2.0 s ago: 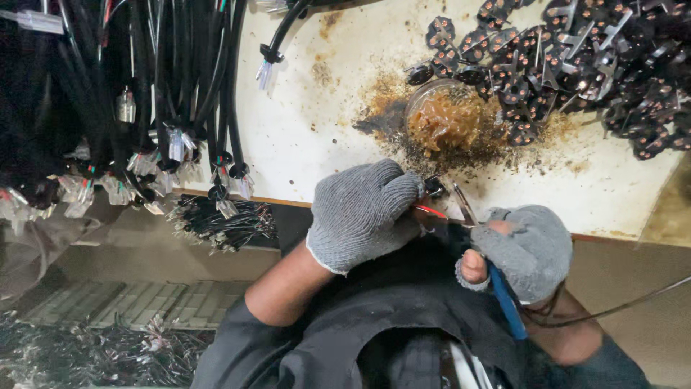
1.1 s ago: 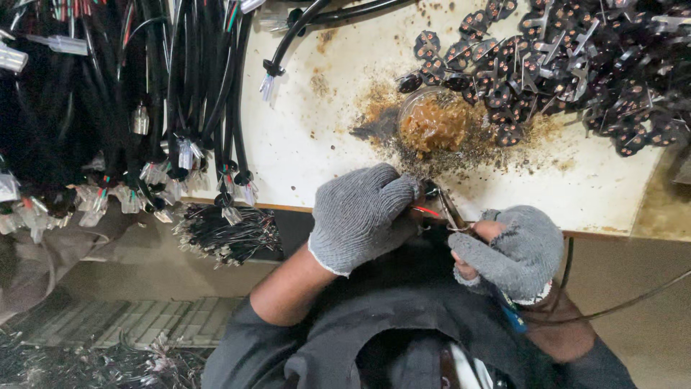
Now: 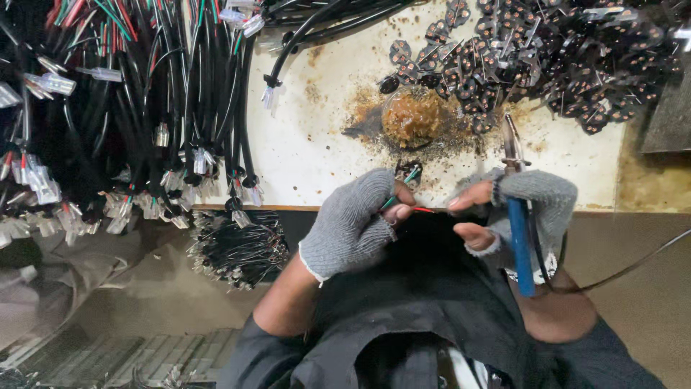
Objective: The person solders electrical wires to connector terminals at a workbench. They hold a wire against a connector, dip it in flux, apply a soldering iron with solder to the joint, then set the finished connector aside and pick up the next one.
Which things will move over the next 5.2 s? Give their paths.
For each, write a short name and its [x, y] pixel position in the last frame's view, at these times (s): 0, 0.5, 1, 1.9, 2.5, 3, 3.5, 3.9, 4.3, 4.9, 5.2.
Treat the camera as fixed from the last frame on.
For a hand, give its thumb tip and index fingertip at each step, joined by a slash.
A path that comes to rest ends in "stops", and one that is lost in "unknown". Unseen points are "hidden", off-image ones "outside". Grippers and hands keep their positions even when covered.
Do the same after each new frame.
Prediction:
blue-handled soldering iron: [516, 207] [497, 212] [510, 218] [509, 240] [525, 197] [520, 199] [504, 213] [461, 210] [461, 203] [460, 202] [479, 249]
black cable with red and green wires: [397, 205] [418, 213] [416, 212] [414, 225] [350, 141] [356, 140] [383, 224] [412, 231] [399, 196] stops
small black terminal connector: [410, 171] [430, 172] [445, 183] [426, 181] [359, 94] [358, 89] [423, 188] [425, 212] [413, 182] stops
left hand: [406, 210]/[405, 205] [425, 217]/[419, 211] [422, 215]/[412, 209] [423, 227]/[408, 224] [377, 144]/[361, 141] [382, 141]/[366, 138] [410, 245]/[391, 235] [412, 263]/[397, 245] [404, 212]/[392, 193] [411, 200]/[397, 188] [406, 196]/[396, 188]
right hand: [448, 226]/[455, 207] [443, 204]/[450, 201] [445, 219]/[447, 213] [438, 246]/[439, 242] [455, 187]/[495, 175] [453, 188]/[502, 171] [430, 215]/[448, 177] [426, 209]/[420, 199] [422, 198]/[427, 181] [422, 198]/[421, 182] [440, 251]/[448, 205]

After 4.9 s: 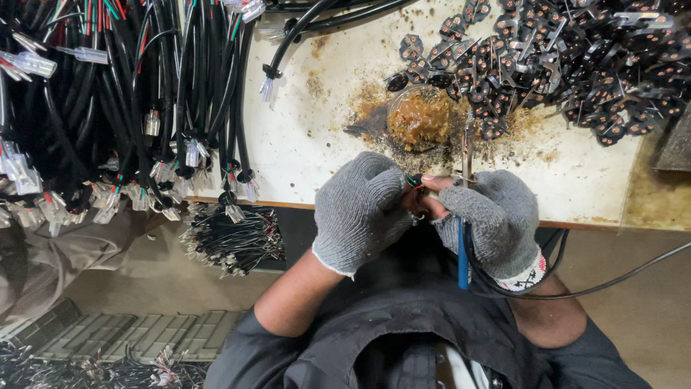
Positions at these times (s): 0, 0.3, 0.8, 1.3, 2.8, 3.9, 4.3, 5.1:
blue-handled soldering iron: [465, 205] [483, 256] [466, 262] [471, 258] [476, 264] [478, 267] [480, 267] [476, 205]
right hand: [426, 199]/[427, 182] [442, 255]/[453, 208] [445, 256]/[443, 236] [450, 241]/[449, 225] [451, 250]/[449, 232] [451, 254]/[454, 238] [451, 253]/[457, 240] [434, 194]/[431, 177]

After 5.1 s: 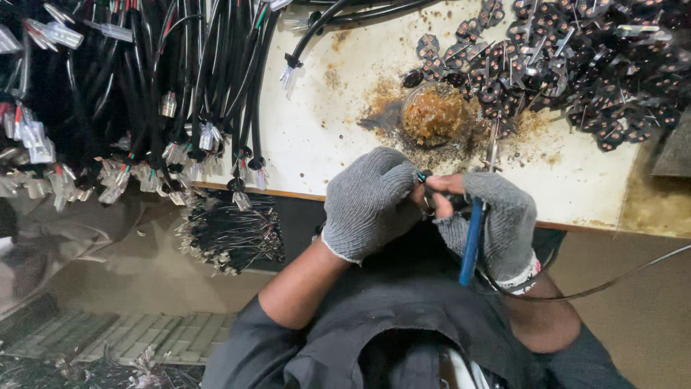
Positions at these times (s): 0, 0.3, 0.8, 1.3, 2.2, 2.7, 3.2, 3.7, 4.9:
blue-handled soldering iron: [478, 205] [470, 202] [523, 194] [503, 187] [495, 206] [499, 222] [468, 221] [529, 192] [472, 199]
black cable with red and green wires: [416, 189] [414, 188] [366, 183] [394, 5] stops
small black terminal connector: [424, 176] [423, 174] [454, 152] hidden hidden hidden hidden hidden hidden
small black terminal connector: hidden hidden hidden hidden [426, 198] [422, 205] [392, 185] [434, 175] [433, 179]
left hand: [419, 189]/[409, 185] [416, 185]/[409, 180] [345, 193]/[350, 180] [435, 167]/[430, 142] [433, 213]/[438, 181] [428, 219]/[413, 196] [394, 182]/[388, 179] [420, 198]/[436, 182] [129, 110]/[129, 101]
right hand: [438, 193]/[436, 176] [433, 192]/[437, 178] [469, 167]/[514, 157] [455, 181]/[459, 171] [439, 199]/[484, 182] [447, 224]/[475, 204] [432, 209]/[429, 194] [467, 177]/[480, 178] [429, 190]/[449, 179]

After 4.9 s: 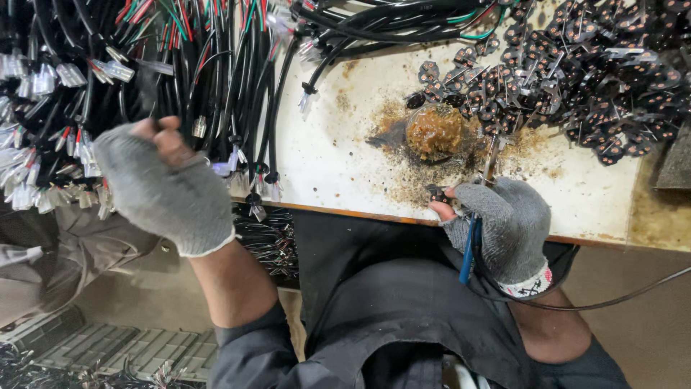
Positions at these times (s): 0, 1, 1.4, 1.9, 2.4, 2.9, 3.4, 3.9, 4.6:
blue-handled soldering iron: [477, 214] [504, 239] [517, 222] [512, 226] [519, 229] [515, 232] [479, 221] [525, 241] [493, 281]
black cable with red and green wires: [157, 108] [418, 228] [417, 225] [414, 223] [415, 224] [384, 213] [380, 166] [414, 217] [422, 218]
left hand: [167, 133]/[166, 126] [441, 241]/[439, 218] [430, 230]/[430, 225] [432, 230]/[430, 225] [439, 230]/[432, 224] [412, 209]/[400, 207] [406, 164]/[396, 159] [424, 228]/[421, 214] [426, 227]/[414, 214]
right hand: [435, 206]/[454, 195] [448, 227]/[445, 220] [444, 226]/[467, 218] [441, 230]/[459, 219] [451, 224]/[459, 218] [457, 208]/[469, 206] [433, 213]/[459, 201] [496, 250]/[499, 222] [467, 260]/[464, 248]

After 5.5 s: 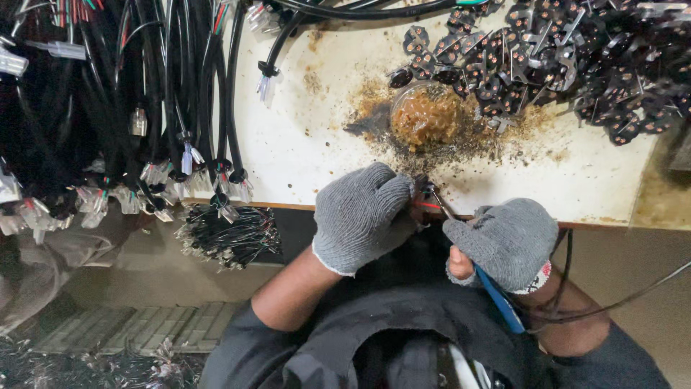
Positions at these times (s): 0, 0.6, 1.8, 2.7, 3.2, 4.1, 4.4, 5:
blue-handled soldering iron: [475, 263] [488, 255] [486, 259] [492, 246] [515, 235] [507, 218] [506, 218] [528, 210]
small black terminal connector: [422, 185] [422, 185] [422, 185] [422, 185] [422, 185] [427, 182] [423, 178] [364, 121]
black cable with red and green wires: [412, 203] [411, 196] [416, 196] [418, 199] [419, 199] [410, 215] [404, 219] [359, 176]
left hand: [414, 214]/[403, 202] [414, 205]/[405, 193] [421, 204]/[408, 191] [418, 211]/[415, 188] [417, 201]/[408, 191] [415, 221]/[414, 210] [409, 230]/[411, 216] [393, 171]/[376, 174]
right hand: [451, 254]/[446, 232] [465, 235]/[464, 219] [461, 240]/[459, 226] [458, 226]/[468, 209] [487, 214]/[488, 204] [436, 224]/[477, 203] [441, 215]/[483, 200] [459, 196]/[484, 191]

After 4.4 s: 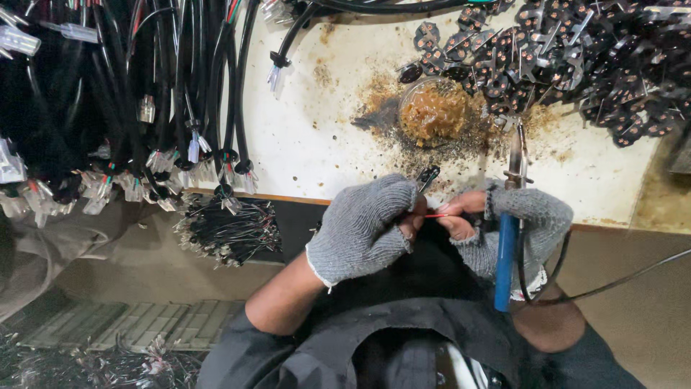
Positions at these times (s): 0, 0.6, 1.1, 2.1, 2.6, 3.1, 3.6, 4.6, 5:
blue-handled soldering iron: [510, 218] [532, 210] [519, 215] [476, 212] [475, 206] [473, 209] [482, 259] [460, 261] [481, 266]
small black terminal connector: [429, 175] [373, 116] [374, 87] [435, 217] [423, 178] stops
black cable with red and green wires: [408, 216] [366, 171] [362, 138] [421, 236] [411, 193] [414, 191] stops
left hand: [413, 227]/[416, 213] [399, 168]/[382, 170] [395, 138]/[378, 136] [420, 261]/[410, 244] [409, 210]/[408, 191] [419, 193]/[408, 189] [416, 200]/[411, 193] [421, 205]/[419, 189] [419, 211]/[416, 196]
right hand: [444, 214]/[487, 200] [464, 194]/[489, 190] [473, 204]/[469, 191] [441, 205]/[437, 194] [431, 198]/[443, 183] [433, 195]/[440, 181] [447, 247]/[457, 223] [444, 254]/[444, 237] [456, 249]/[455, 231]

